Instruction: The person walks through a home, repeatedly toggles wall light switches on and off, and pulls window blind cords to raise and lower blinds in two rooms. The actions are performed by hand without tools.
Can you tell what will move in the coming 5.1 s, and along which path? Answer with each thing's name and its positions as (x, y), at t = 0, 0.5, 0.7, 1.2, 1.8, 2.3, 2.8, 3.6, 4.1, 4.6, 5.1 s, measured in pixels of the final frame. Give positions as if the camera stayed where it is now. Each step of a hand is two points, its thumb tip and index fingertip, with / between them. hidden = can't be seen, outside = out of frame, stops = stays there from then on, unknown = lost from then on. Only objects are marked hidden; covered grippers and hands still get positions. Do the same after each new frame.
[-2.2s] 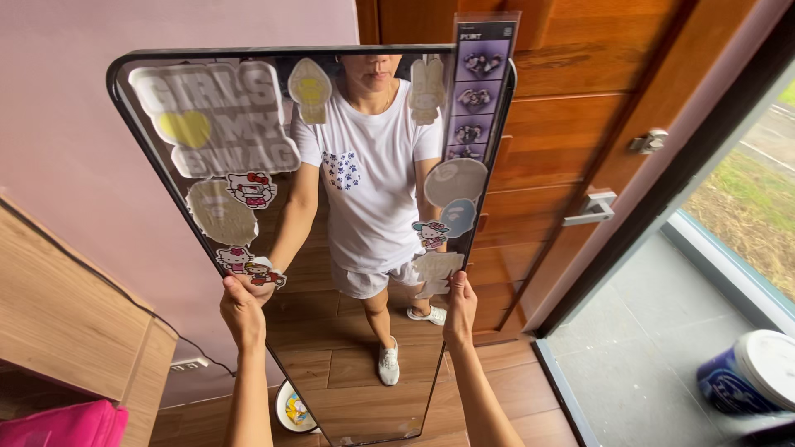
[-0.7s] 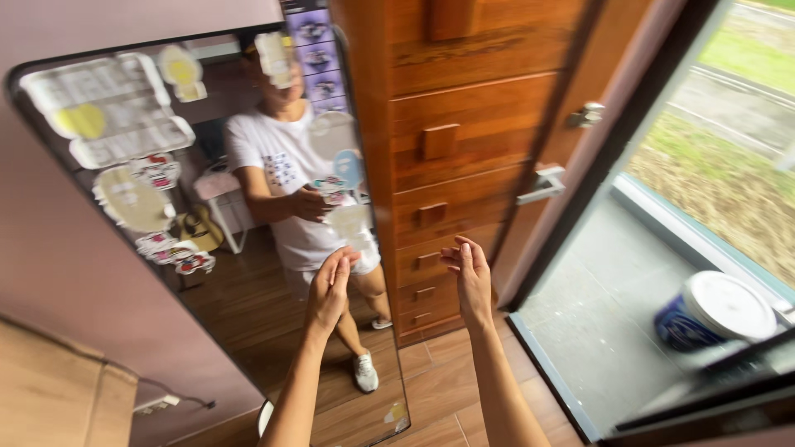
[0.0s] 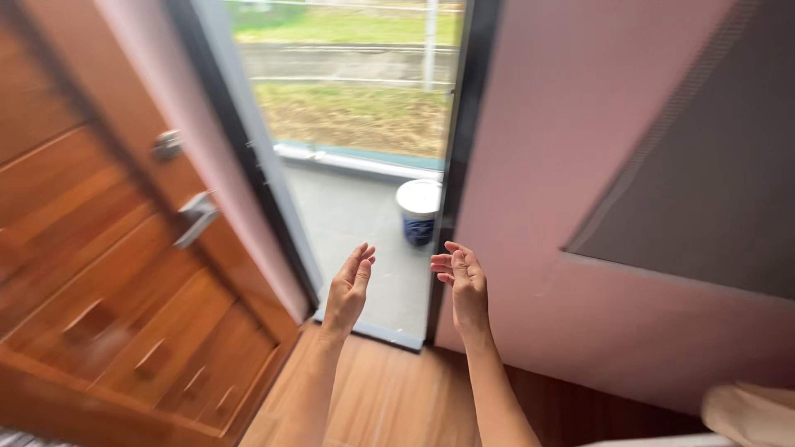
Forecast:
white beaded blind cord: (658, 130) (658, 130) (658, 130) (638, 113) (650, 115) (678, 127) (665, 133) (687, 131) (686, 120) (674, 115) (678, 119)
gray roller blind: (714, 174) (714, 174) (714, 174) (714, 174) (714, 174) outside outside outside outside outside outside
left hand: (368, 260)/(366, 242) (562, 233)/(560, 220) (587, 207)/(588, 197) (608, 164)/(604, 186) (595, 210)/(584, 235) (595, 243)/(582, 264) (580, 278)/(565, 294) (698, 83)/(696, 126) (636, 176)/(625, 209) (623, 174)/(611, 206) (597, 235)/(584, 261)
right hand: (458, 251)/(445, 244) (668, 264)/(650, 255) (691, 264)/(670, 256) (657, 203)/(640, 199) (679, 114)/(646, 109) (684, 136)/(653, 163) (636, 192)/(619, 219) (617, 241)/(601, 259) (647, 213)/(624, 213) (721, 68)/(669, 100) (673, 151)/(645, 190)

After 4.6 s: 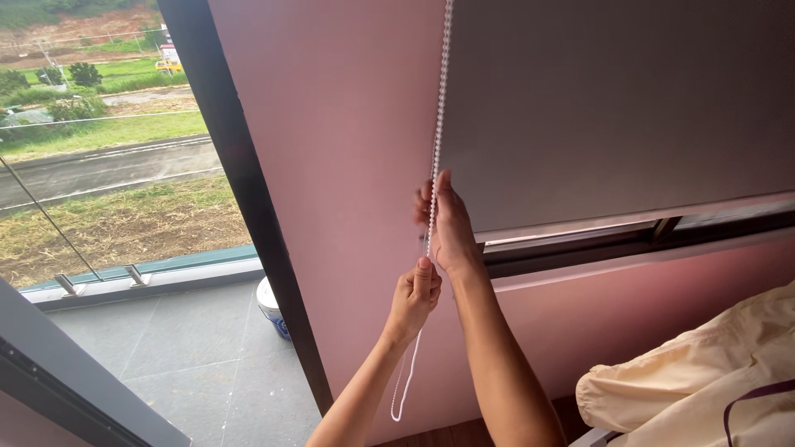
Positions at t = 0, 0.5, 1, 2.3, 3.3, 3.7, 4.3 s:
white beaded blind cord: (432, 211) (445, 200) (453, 201) (462, 198) (480, 210) (474, 217) (457, 218)
gray roller blind: (609, 106) (625, 86) (643, 67) (651, 36) hidden hidden hidden
left hand: (424, 259)/(426, 290) (434, 308)/(433, 336) (426, 251)/(444, 245) (445, 279)/(453, 308) (468, 226)/(481, 254) (466, 240)/(473, 275) (445, 296)/(447, 325)
right hand: (450, 164)/(426, 195) (452, 230)/(446, 268) (454, 316)/(448, 343) (470, 184)/(460, 223) (472, 331)/(464, 356) (466, 331)/(459, 357) (454, 338)/(451, 339)

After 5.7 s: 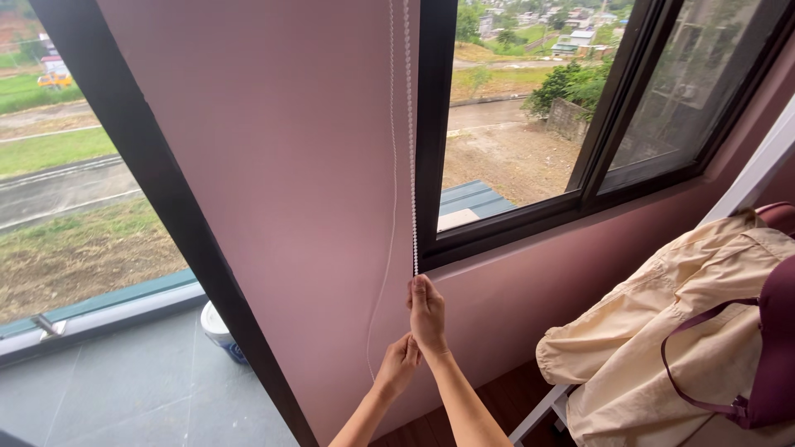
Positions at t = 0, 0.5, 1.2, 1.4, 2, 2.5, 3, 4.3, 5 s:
white beaded blind cord: (414, 211) (461, 219) (478, 259) (478, 259) hidden hidden hidden hidden hidden
left hand: (416, 335)/(425, 346) (429, 290)/(430, 275) (452, 338)/(438, 321) (411, 385)/(383, 363) unknown
right hand: (420, 278)/(412, 300) (452, 301)/(449, 322) (486, 319)/(474, 298) (458, 343)/(443, 325) outside unknown

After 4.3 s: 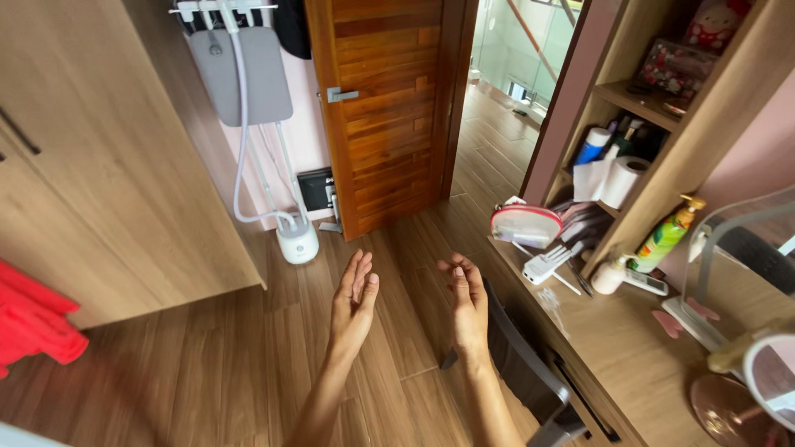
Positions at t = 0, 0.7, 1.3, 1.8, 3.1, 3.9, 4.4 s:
left hand: (374, 277)/(358, 250) (377, 147)/(370, 135) (444, 87)/(445, 80) (497, 68)/(504, 60) (572, 39)/(584, 31) (578, 37)/(591, 29) (579, 37)/(592, 28)
right hand: (459, 271)/(453, 257) (427, 138)/(425, 136) (481, 95)/(485, 96) (517, 76)/(525, 78) (590, 19)/(611, 7) (600, 7)/outside (603, 8)/outside

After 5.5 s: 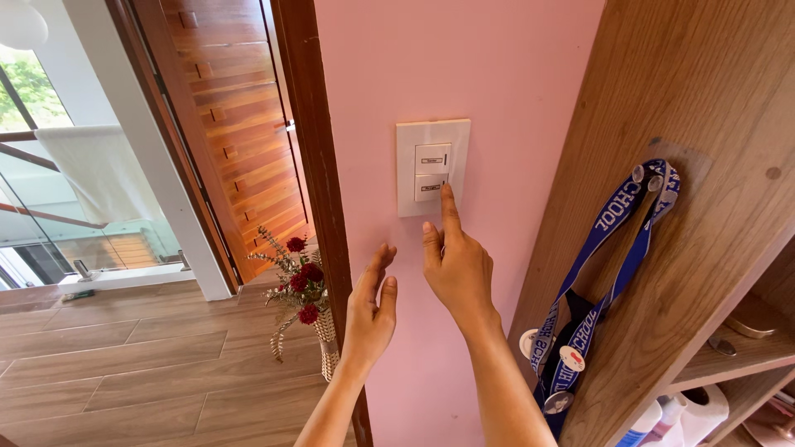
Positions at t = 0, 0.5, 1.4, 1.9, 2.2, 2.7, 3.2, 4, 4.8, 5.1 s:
left hand: (392, 278)/(384, 243) (392, 274)/(383, 238) (395, 275)/(388, 240) (395, 280)/(383, 242) (392, 289)/(372, 251) (358, 335)/(339, 304) (306, 359)/(284, 333) (176, 310)/(161, 292) (164, 224)/(160, 213) (181, 190)/(179, 183)
right hand: (427, 227)/(447, 185) (430, 206)/(448, 163) (435, 199)/(446, 162) (442, 208)/(453, 177) (448, 260)/(451, 275) (409, 315)/(416, 334) (346, 338)/(346, 334) (238, 286)/(237, 282) (215, 208)/(215, 206) (223, 177)/(223, 178)

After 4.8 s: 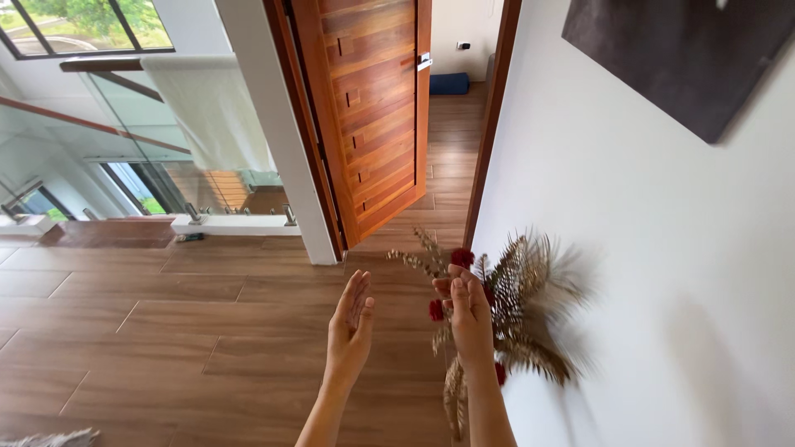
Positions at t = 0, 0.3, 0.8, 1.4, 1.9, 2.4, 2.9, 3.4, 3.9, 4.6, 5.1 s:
left hand: (371, 301)/(358, 271) (366, 208)/(359, 190) (363, 127)/(362, 119) (383, 73)/(384, 70) (420, 37)/(422, 34) (456, 25)/(463, 21) (507, 24)/(516, 21) (554, 23)/(565, 19) (584, 21)/(597, 22) (554, 12)/(561, 13) (554, 12)/(561, 11)
right hand: (458, 279)/(448, 267) (437, 192)/(428, 189) (416, 121)/(414, 122) (422, 66)/(423, 68) (453, 35)/(455, 36) (480, 25)/(486, 25) (522, 19)/(532, 19) (556, 19)/(566, 20) (569, 23)/(577, 24) (541, 3)/outside outside

